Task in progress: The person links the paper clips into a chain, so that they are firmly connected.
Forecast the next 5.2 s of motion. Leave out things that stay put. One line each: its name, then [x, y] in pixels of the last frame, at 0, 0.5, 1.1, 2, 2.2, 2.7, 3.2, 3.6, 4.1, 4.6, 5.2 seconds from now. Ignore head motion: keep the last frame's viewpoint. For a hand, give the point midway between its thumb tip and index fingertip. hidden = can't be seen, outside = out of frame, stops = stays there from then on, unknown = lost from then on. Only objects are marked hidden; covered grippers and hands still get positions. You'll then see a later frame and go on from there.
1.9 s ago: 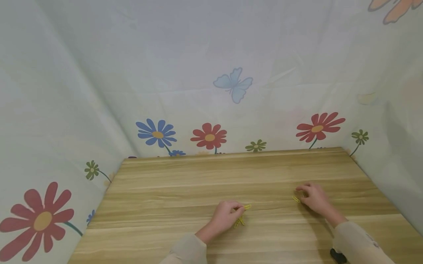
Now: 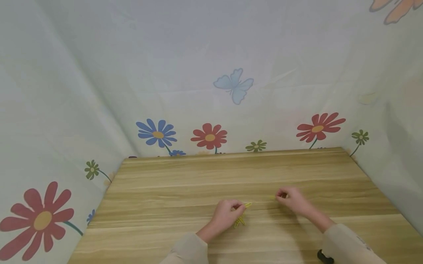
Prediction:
yellow paper clip: [274, 197] [262, 200] [254, 204] stops
right hand: [270, 196] [259, 199] [252, 204] [248, 206] [247, 206] [246, 206] [251, 203] [250, 202] [249, 201] [249, 202] [253, 204]

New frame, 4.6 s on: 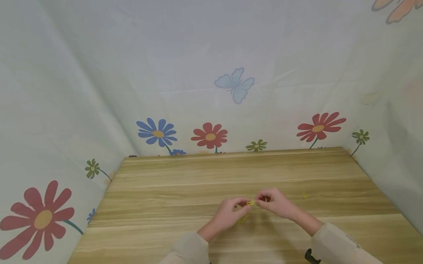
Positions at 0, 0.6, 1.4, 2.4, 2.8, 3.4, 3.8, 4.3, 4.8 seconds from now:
yellow paper clip: [305, 196] [305, 196] [305, 196] [305, 196] [306, 198] [304, 197] [300, 195] [282, 192] [268, 197]
right hand: [249, 201] [253, 203] [290, 185] [297, 192] [297, 193] [300, 196] [295, 195] [277, 192] [264, 196]

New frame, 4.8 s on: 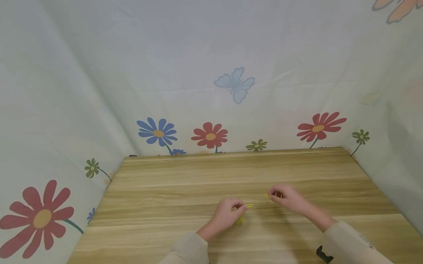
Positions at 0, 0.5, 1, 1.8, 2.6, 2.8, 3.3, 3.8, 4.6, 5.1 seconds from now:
yellow paper clip chain: [241, 219] [241, 218] [242, 218] [241, 218] [244, 217] [243, 217] [241, 205] [232, 196] [215, 206] [214, 208]
yellow paper clip: [268, 196] [259, 202] [254, 203] [256, 202] [254, 201] [253, 199] [251, 183] [235, 168] [209, 179] [207, 186]
left hand: [242, 205] [243, 205] [244, 205] [242, 206] [247, 201] [246, 199] [244, 181] [228, 170] [204, 180] [204, 186]
right hand: [264, 196] [255, 202] [252, 202] [254, 200] [251, 199] [251, 198] [253, 189] [256, 192] [243, 207] [231, 213]

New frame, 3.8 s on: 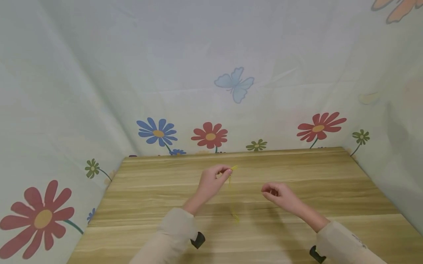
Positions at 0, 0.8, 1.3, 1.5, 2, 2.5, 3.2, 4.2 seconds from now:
yellow paper clip chain: [231, 197] [214, 206] [214, 208] [215, 208] [218, 210] [226, 211] [232, 216] [235, 215]
yellow paper clip: [235, 168] [208, 179] [207, 187] [208, 189] [210, 191] [213, 193] [219, 196] [228, 200]
left hand: [228, 170] [204, 180] [203, 187] [204, 189] [204, 192] [207, 193] [214, 197] [222, 201]
right hand: [256, 192] [243, 207] [231, 213] [229, 213] [235, 210] [241, 202] [238, 202] [234, 202]

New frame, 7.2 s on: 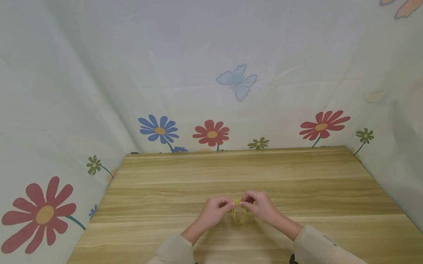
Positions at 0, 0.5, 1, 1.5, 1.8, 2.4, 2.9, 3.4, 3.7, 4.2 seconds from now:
yellow paper clip chain: [239, 211] [239, 210] [240, 209] [239, 208] [239, 208] [241, 211] [244, 220] [242, 219] stops
left hand: [230, 203] [229, 201] [230, 202] [230, 201] [230, 201] [230, 204] [232, 212] [229, 208] [229, 207] [229, 203]
right hand: [236, 202] [236, 200] [237, 199] [235, 198] [236, 196] [241, 198] [244, 207] [241, 204] stops

